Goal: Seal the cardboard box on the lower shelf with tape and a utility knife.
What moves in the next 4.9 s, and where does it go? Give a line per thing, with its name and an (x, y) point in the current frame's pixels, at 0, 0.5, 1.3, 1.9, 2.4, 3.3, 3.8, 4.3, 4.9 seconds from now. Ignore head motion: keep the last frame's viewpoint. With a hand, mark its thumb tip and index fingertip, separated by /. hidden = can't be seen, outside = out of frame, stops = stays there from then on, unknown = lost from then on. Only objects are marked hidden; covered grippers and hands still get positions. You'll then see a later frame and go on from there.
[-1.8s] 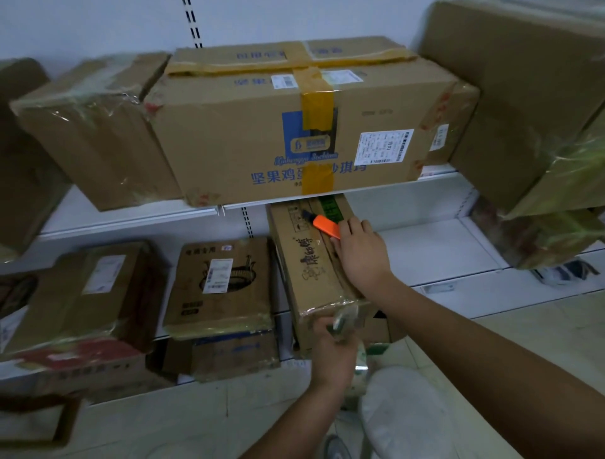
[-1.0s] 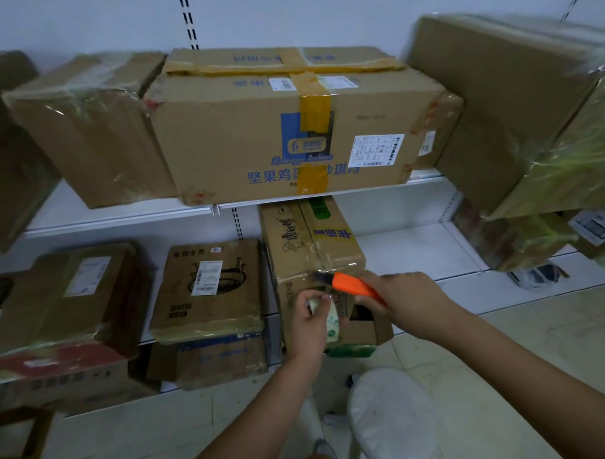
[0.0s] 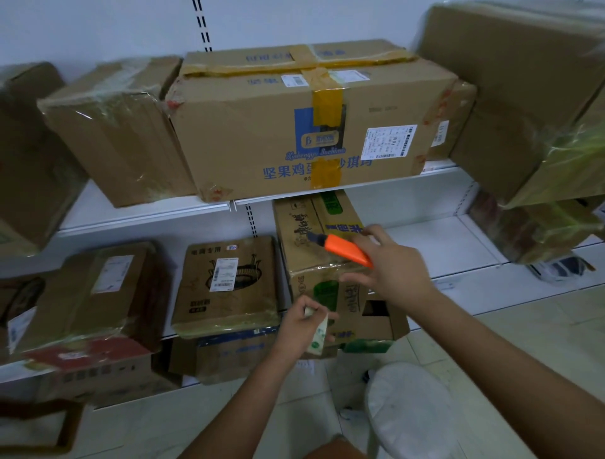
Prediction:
printed cardboard box with yellow and green markings: (326, 267) (321, 268) (327, 263) (327, 263) (327, 263) (327, 263) (332, 260) (343, 251) (333, 247)
roll of clear tape: (318, 331) (266, 297) (314, 285) (277, 289) (279, 275) hidden hidden (288, 267) (337, 280)
orange utility knife: (345, 250) (363, 247) (364, 236) (425, 236) (416, 236) (391, 229) (384, 232) (403, 224) (411, 215)
left hand: (326, 308)/(320, 311) (263, 272)/(260, 276) (328, 270)/(328, 264) (298, 286)/(293, 250) (297, 271)/(287, 247) (296, 280)/(314, 258) (305, 277)/(315, 257) (349, 274)/(360, 252) (351, 284)/(337, 273)
right hand: (340, 278)/(351, 241) (351, 258)/(361, 242) (342, 249)/(342, 256) (394, 247)/(401, 263) (392, 243)/(395, 257) (382, 237)/(386, 256) (377, 233)/(381, 257) (398, 241)/(402, 246) (386, 228)/(402, 238)

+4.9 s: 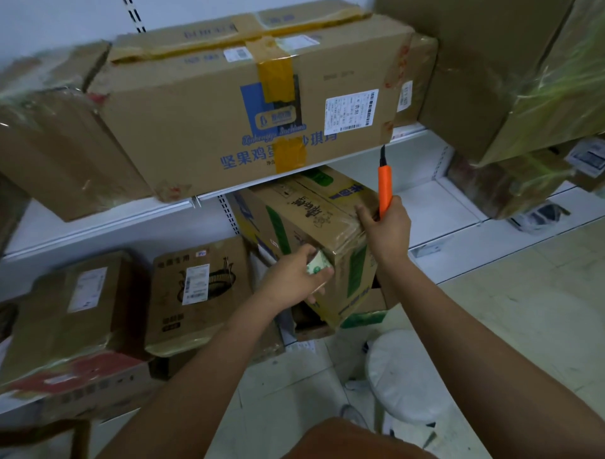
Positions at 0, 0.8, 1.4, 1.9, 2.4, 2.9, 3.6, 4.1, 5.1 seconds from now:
printed cardboard box with yellow and green markings: (307, 232) (318, 229) (317, 234) (315, 241) (319, 242) (311, 249) (360, 234) (355, 222) (317, 239)
roll of clear tape: (318, 265) (317, 268) (303, 270) (294, 264) (229, 237) (209, 223) (246, 229) (263, 256) (248, 242)
orange utility knife: (385, 187) (357, 267) (365, 286) (353, 237) (406, 230) (423, 266) (497, 210) (379, 214) (369, 206)
left hand: (331, 267)/(318, 258) (331, 254)/(332, 252) (316, 251)/(312, 259) (301, 247)/(304, 252) (220, 222)/(226, 223) (183, 206)/(174, 206) (254, 214)/(240, 216) (276, 242)/(261, 245) (269, 242)/(253, 235)
right hand: (361, 204)/(378, 212) (357, 283)/(360, 281) (360, 310)/(375, 299) (353, 251)/(361, 236) (413, 245)/(412, 230) (398, 268)/(420, 254) (463, 206)/(473, 211) (348, 213)/(397, 215) (338, 207)/(354, 210)

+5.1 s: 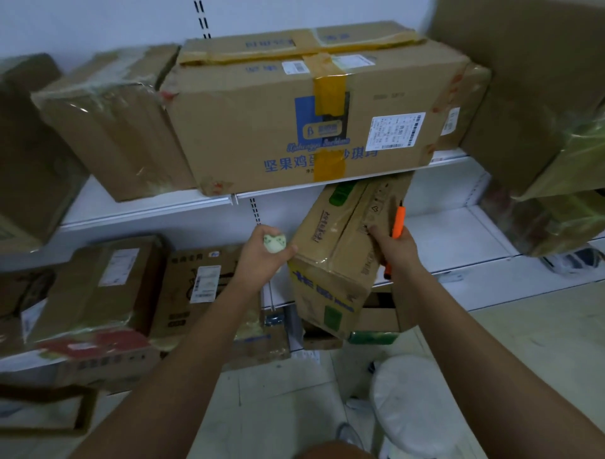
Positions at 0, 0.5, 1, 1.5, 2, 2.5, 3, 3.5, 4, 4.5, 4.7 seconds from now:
printed cardboard box with yellow and green markings: (346, 251) (345, 266) (338, 268) (350, 274) (350, 274) (350, 274) (350, 274) (350, 274) (345, 260) (350, 250) (348, 246)
roll of clear tape: (275, 244) (291, 255) (289, 251) (323, 250) (281, 277) (288, 272) hidden hidden hidden hidden (309, 271)
orange utility knife: (398, 225) (385, 222) (366, 201) (365, 213) (455, 237) (434, 236) (434, 223) (378, 234) (406, 235) (411, 240) (416, 235)
left hand: (295, 246)/(280, 238) (295, 257)/(291, 239) (295, 232)/(296, 229) (335, 243)/(344, 226) (301, 278)/(298, 233) (305, 271)/(308, 241) (307, 267)/(324, 236) (319, 266)/(325, 247) (330, 268)/(338, 249) (332, 267)/(339, 247) (316, 269)/(317, 237)
right hand: (367, 222)/(382, 226) (366, 236)/(391, 247) (377, 215)/(384, 212) (337, 232)/(353, 243) (422, 241)/(427, 257) (408, 241)/(410, 251) (416, 227)/(422, 241) (371, 243)/(385, 244) (395, 237)/(396, 251) (398, 235)/(394, 257) (409, 234)/(401, 253)

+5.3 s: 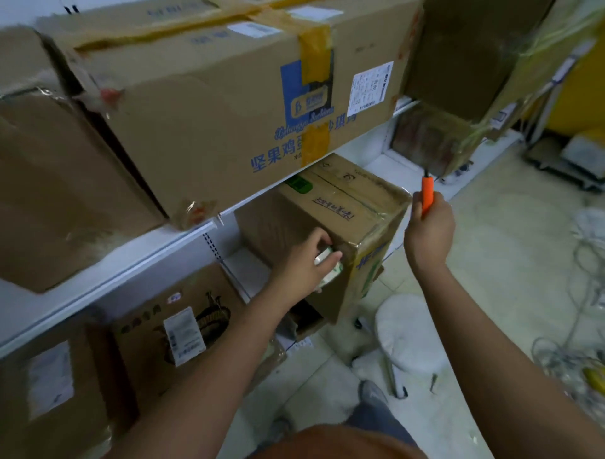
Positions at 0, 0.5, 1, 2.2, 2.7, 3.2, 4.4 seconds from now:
printed cardboard box with yellow and green markings: (326, 227) (309, 231) (312, 233) (312, 232) (314, 230) (338, 210) (305, 251)
roll of clear tape: (328, 268) (319, 272) (293, 266) (219, 253) (224, 242) (229, 232) hidden
orange utility knife: (427, 193) (347, 277) (382, 305) (397, 217) (429, 215) (492, 216) (411, 239)
left hand: (340, 252)/(331, 247) (336, 267)/(332, 260) (306, 259)/(303, 259) (201, 230)/(195, 233) unknown
right hand: (421, 196)/(418, 206) (345, 289)/(354, 293) (373, 313)/(387, 300) (393, 224)/(390, 194) (407, 208)/(408, 218) (464, 218)/(464, 214) (405, 250)/(402, 245)

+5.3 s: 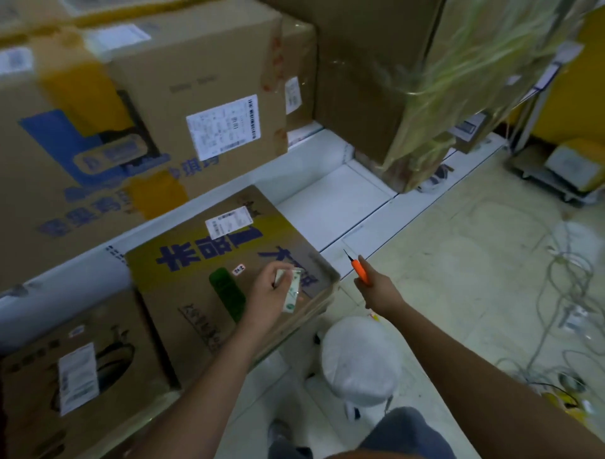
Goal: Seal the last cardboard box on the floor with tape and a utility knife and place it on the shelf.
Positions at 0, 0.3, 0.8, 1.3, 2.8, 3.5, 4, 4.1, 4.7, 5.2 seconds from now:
roll of clear tape: (291, 289) (377, 260) (360, 274) (319, 297) (323, 281) (322, 280) (321, 286) (320, 287) (311, 288) (320, 299)
orange utility knife: (360, 271) (398, 255) (381, 261) (332, 273) (360, 270) (367, 272) (359, 284) (360, 283) (360, 286) (370, 297)
small cardboard box with green sides: (289, 332) (289, 332) (289, 332) (304, 281) (343, 270) (350, 274) (342, 278) (342, 279) (345, 277) (352, 280)
left hand: (290, 272)/(294, 271) (378, 247)/(381, 247) (359, 268)/(357, 269) (316, 290)/(315, 291) (321, 271)/(320, 271) (325, 277)/(324, 277) (336, 289)/(330, 281) (337, 291)/(329, 283) (335, 293)/(313, 278) (343, 305)/(324, 288)
right hand: (357, 278)/(362, 253) (396, 261)/(397, 241) (377, 268)/(378, 264) (331, 278)/(336, 281) (358, 276)/(357, 268) (355, 279)/(367, 271) (348, 285)/(355, 291) (349, 284)/(356, 288) (349, 283)/(355, 293) (361, 297)/(363, 300)

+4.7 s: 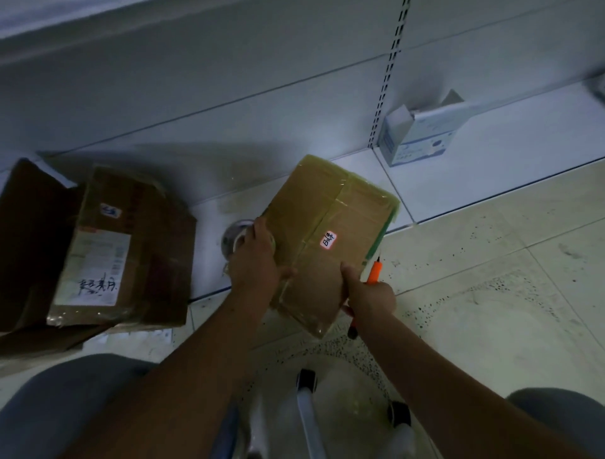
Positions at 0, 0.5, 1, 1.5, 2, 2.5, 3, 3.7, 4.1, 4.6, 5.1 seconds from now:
roll of clear tape: (241, 240) (251, 274) (247, 265) (327, 250) (338, 241) (344, 211) (351, 210) (342, 212) (339, 207) (327, 210) (214, 309)
orange utility knife: (372, 276) (386, 317) (344, 242) (383, 237) (364, 226) (376, 169) (379, 164) (364, 179) (357, 181) (352, 189) (346, 182)
small cardboard box with green sides: (323, 241) (336, 257) (322, 265) (317, 251) (305, 245) stops
left hand: (300, 272)/(260, 219) (307, 308)/(274, 252) (294, 285)/(264, 246) (336, 231)/(338, 231) (359, 239)/(343, 211) (349, 237)/(336, 225) (348, 214)/(345, 227) (342, 209)/(332, 224) (345, 208)/(334, 214) (335, 200)/(315, 218) (228, 294)/(206, 321)
right hand: (346, 261)/(353, 290) (360, 308)/(365, 317) (335, 264)/(336, 250) (371, 220)/(362, 224) (342, 230)/(347, 231) (355, 181)/(361, 179) (364, 181)/(371, 184) (353, 191)/(358, 197) (343, 195)/(353, 194) (355, 198)/(355, 200) (341, 193)/(352, 195)

